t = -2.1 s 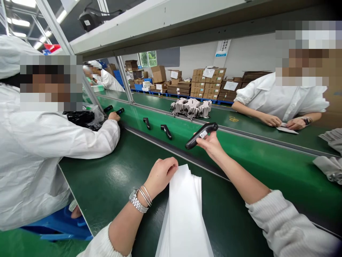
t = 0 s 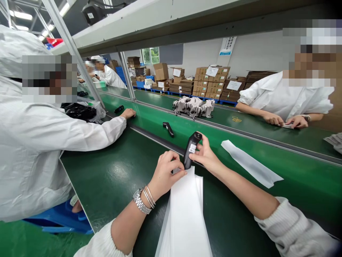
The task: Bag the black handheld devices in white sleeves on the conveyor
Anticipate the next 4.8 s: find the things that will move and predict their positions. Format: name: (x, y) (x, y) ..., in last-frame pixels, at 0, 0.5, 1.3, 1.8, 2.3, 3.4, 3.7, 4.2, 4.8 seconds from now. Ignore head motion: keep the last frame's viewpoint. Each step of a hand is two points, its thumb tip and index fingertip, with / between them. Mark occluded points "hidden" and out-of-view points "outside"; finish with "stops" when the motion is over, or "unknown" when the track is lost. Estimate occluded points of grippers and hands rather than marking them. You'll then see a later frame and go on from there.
black handheld device: (168, 129) (168, 129) (183, 131) (193, 147) (186, 216) hidden hidden hidden hidden
white sleeve: (185, 214) (191, 196) (295, 181) stops
white sleeve: hidden hidden (183, 210) (185, 217) (185, 215) (274, 181) stops
left hand: (186, 171)/(183, 172) (175, 157)/(175, 164) (177, 164)/(179, 168) (184, 169)/(183, 171) (178, 162)/(179, 167) (179, 165)/(179, 168) (180, 166)/(180, 168) stops
right hand: (190, 155)/(197, 132) (185, 156)/(182, 158) (186, 134)/(187, 129) (191, 152)/(202, 131) (181, 175)/(179, 176) (193, 157)/(191, 159) stops

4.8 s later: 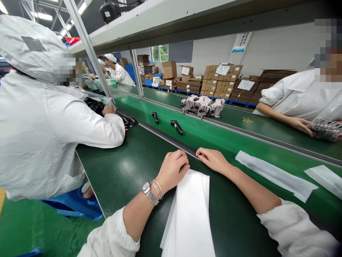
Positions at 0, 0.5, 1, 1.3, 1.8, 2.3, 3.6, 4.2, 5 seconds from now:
black handheld device: (177, 127) (177, 127) (187, 128) (197, 135) (201, 142) (200, 144) hidden hidden hidden
black handheld device: (155, 117) (155, 117) (155, 117) (155, 117) (155, 117) (155, 117) (155, 117) (196, 138) hidden
white sleeve: (193, 214) (191, 212) (191, 205) (191, 209) (192, 211) (194, 211) (312, 184) stops
white sleeve: hidden hidden hidden hidden hidden hidden (191, 210) (189, 206) (208, 186)
left hand: (188, 164)/(188, 167) (184, 178)/(180, 176) (184, 174)/(180, 175) (186, 165)/(182, 171) (186, 168)/(186, 168) (193, 169)/(190, 169) (185, 173)/(181, 173) (190, 168)/(186, 169) (181, 154)/(181, 159)
right hand: (201, 156)/(198, 157) (198, 151)/(196, 153) (191, 133)/(191, 126) (198, 143)/(207, 126) (198, 147)/(211, 130) (196, 150)/(206, 134) (211, 135)/(211, 137) (195, 140)/(203, 126) (195, 143)/(191, 149)

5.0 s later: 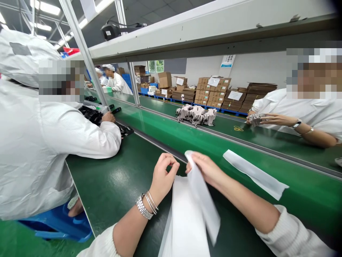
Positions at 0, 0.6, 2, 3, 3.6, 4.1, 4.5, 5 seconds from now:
white sleeve: (203, 196) (262, 176) (262, 176) (262, 176) (262, 176) hidden hidden hidden
left hand: (177, 163)/(177, 168) (177, 167)/(179, 171) (184, 177)/(181, 180) (179, 172)/(173, 181) stops
right hand: (190, 153)/(186, 158) (191, 163)/(189, 167) stops

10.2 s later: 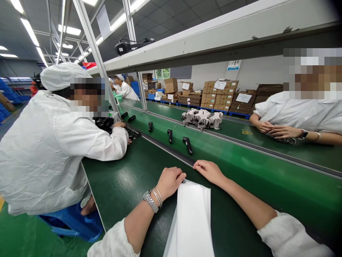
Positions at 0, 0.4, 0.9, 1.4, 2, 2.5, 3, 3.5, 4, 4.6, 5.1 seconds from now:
black handheld device: (188, 145) (188, 145) (200, 148) (202, 146) (190, 207) hidden hidden hidden hidden hidden hidden
black handheld device: (170, 136) (170, 136) (170, 136) (170, 136) (170, 136) (170, 136) (199, 146) (188, 211) hidden hidden hidden
black handheld device: (151, 126) (151, 126) (151, 126) (151, 126) (151, 126) (151, 126) (151, 126) (151, 126) (151, 126) (188, 147) (189, 151)
white sleeve: (194, 219) (194, 219) (193, 218) (193, 220) (192, 215) (235, 163) stops
white sleeve: hidden hidden hidden hidden hidden (191, 217) (189, 211) (190, 206) (300, 196) stops
white sleeve: hidden hidden hidden hidden hidden hidden hidden hidden (188, 214) (186, 206) (188, 207)
left hand: (185, 173)/(180, 181) (185, 173)/(180, 182) (189, 192)/(185, 183) (186, 174)/(186, 179) (185, 167)/(185, 172) (187, 186)/(183, 185) (186, 175)/(186, 178) (185, 168)/(185, 172) (186, 182)/(182, 183) (188, 176)/(186, 178) (192, 178)/(191, 180)
right hand: (197, 166)/(195, 170) (197, 166)/(195, 170) (203, 154)/(204, 150) (202, 152)/(208, 139) (186, 171)/(185, 177) (209, 147)/(208, 149) (199, 150)/(205, 138) (185, 176)/(182, 177) (198, 146)/(198, 143) (194, 154)/(199, 139) (196, 156)/(203, 141)

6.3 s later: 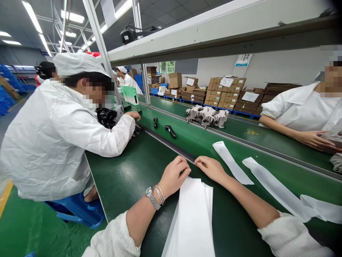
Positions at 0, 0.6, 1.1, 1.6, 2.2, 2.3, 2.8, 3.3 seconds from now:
black handheld device: (170, 131) (170, 131) (170, 131) (170, 131) (170, 131) (170, 131) (170, 131) (206, 148)
left hand: (189, 169)/(190, 173) (189, 171)/(190, 175) (190, 172)/(190, 176) (190, 173)/(190, 176) (190, 173)/(190, 176) (190, 173)/(191, 176) (188, 170)/(186, 175) (189, 176)/(186, 182)
right hand: (199, 162)/(196, 165) (199, 164)/(195, 167) (199, 164)/(195, 167) (199, 164)/(196, 167) (199, 165)/(195, 167) (199, 165)/(195, 167) (199, 164)/(195, 166) (210, 153)/(209, 146)

